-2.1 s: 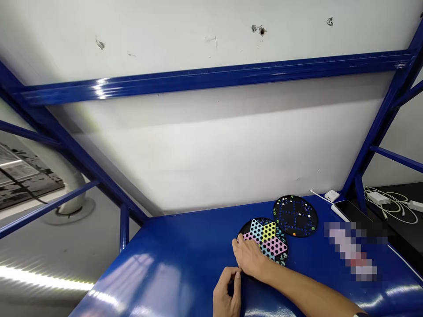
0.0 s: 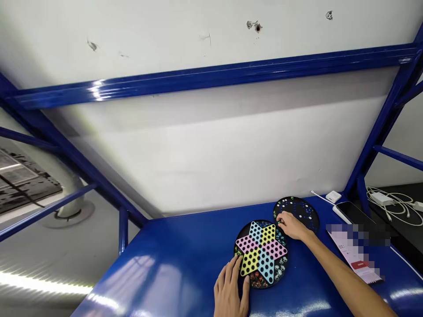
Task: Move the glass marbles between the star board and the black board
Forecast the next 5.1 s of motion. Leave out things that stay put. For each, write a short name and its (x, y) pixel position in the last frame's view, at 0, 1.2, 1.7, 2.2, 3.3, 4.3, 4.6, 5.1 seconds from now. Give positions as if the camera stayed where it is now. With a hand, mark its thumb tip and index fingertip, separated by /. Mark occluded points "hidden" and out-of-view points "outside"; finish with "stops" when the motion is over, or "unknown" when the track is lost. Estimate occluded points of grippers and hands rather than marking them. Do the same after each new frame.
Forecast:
right hand: (280, 223)/(277, 222) (284, 199)/(285, 201) (282, 193)/(285, 197) (281, 193)/(282, 200) (285, 193)/(284, 203) (256, 220)/(257, 223) (242, 234)/(242, 230) (237, 233)/(240, 231)

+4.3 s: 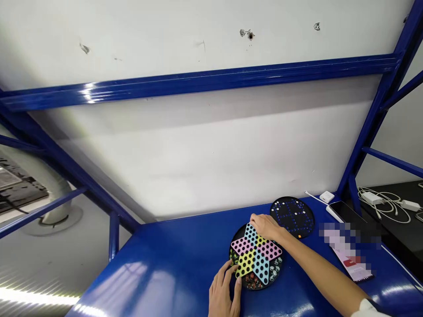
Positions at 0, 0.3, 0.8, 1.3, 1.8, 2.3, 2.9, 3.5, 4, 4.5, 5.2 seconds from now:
orange glass marble: (299, 236) (299, 236) (299, 236) (299, 236) (299, 236) (299, 236) (293, 233) (289, 231) (248, 220) hidden hidden
left hand: (238, 279)/(238, 267) (238, 279)/(239, 268) (239, 280)/(239, 268) (239, 280)/(239, 269) (239, 280)/(239, 269) (240, 280)/(239, 268) (240, 279)/(240, 268) (243, 258)/(240, 241) (247, 243)/(244, 229) (234, 251)/(233, 240) (236, 250)/(236, 241)
right hand: (252, 222)/(253, 225) (238, 236)/(238, 232) (233, 236)/(236, 234) (229, 236)/(234, 233) (230, 233)/(233, 234) (241, 237)/(237, 231) (299, 232)/(297, 234) (291, 231)/(289, 230) (249, 222)/(248, 224) (247, 221)/(246, 227) (299, 231)/(298, 233)

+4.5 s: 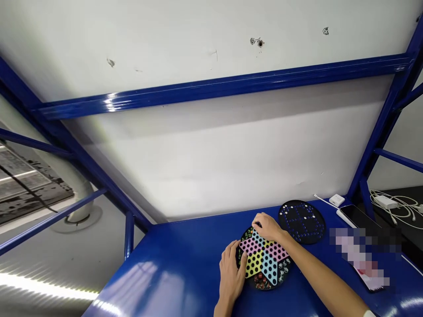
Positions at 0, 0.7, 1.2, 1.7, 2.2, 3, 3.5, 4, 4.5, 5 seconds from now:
round black lid board with printed top: (301, 222) (303, 217) (269, 264) (263, 253) (264, 255) (267, 254) (269, 253) (273, 251) (273, 254) (273, 257)
left hand: (243, 253)/(242, 242) (245, 252)/(244, 242) (233, 252)/(241, 247) (244, 251)/(240, 239) (262, 281)/(248, 242) (255, 261)/(247, 239) (265, 272)/(252, 242) (255, 258)/(250, 243) (252, 259)/(249, 247) (253, 257)/(247, 245)
right hand: (255, 223)/(254, 229) (309, 234)/(308, 236) (283, 223)/(283, 230) (275, 229)/(271, 225) (270, 261)/(269, 229) (275, 247)/(273, 231) (279, 244)/(278, 229) (287, 238)/(286, 230) (287, 236)/(288, 230) (285, 232)/(287, 227)

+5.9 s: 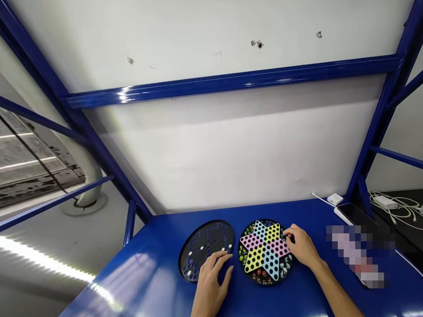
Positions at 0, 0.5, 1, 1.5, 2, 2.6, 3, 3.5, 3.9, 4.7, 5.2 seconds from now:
round black lid board with printed top: (206, 250) (205, 250) (205, 250) (205, 250) (205, 250) (205, 250) (194, 240) (297, 222) (300, 225) stops
left hand: (231, 266)/(231, 258) (246, 266)/(244, 265) (240, 244)/(240, 251) (237, 243)/(238, 252) (236, 244)/(237, 251) (226, 254)/(231, 249) (211, 240)/(214, 232) (290, 236)/(300, 239) (284, 244)/(288, 241) (236, 234)/(239, 234) (236, 234)/(238, 235)
right hand: (288, 238)/(283, 238) (290, 243)/(285, 246) (287, 225)/(286, 223) (284, 231)/(286, 231) (283, 238)/(286, 242) (279, 237)/(286, 245) (285, 216)/(289, 228) (309, 199)/(316, 212) (288, 220)/(289, 224) (279, 229)/(280, 232) (277, 244)/(276, 241)

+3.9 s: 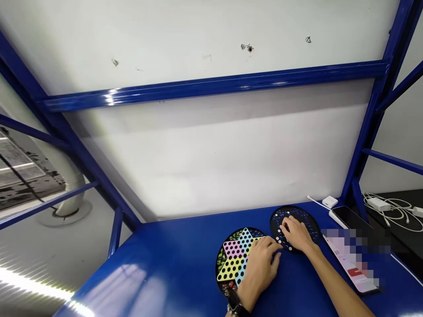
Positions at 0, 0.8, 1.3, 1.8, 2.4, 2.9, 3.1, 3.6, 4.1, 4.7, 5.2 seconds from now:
left hand: (278, 250)/(282, 247) (229, 241)/(232, 241) stops
right hand: (283, 224)/(284, 228) (274, 235)/(274, 237) (272, 250)/(270, 247) (271, 255)/(268, 255) (269, 250)/(270, 253) (284, 229)/(284, 230) (274, 241)/(272, 240) (280, 231)/(279, 232) (264, 232)/(258, 230) (264, 236)/(258, 238) (257, 234)/(256, 239)

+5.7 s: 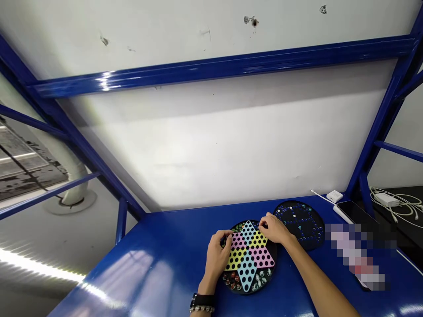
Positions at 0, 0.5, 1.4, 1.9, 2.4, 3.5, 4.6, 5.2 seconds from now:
right hand: (260, 226)/(261, 230) (260, 227)/(260, 229) (263, 219)/(264, 221) (261, 225)/(261, 229) (259, 221)/(261, 227) (258, 225)/(260, 230) (276, 210)/(279, 219) (258, 224)/(254, 225)

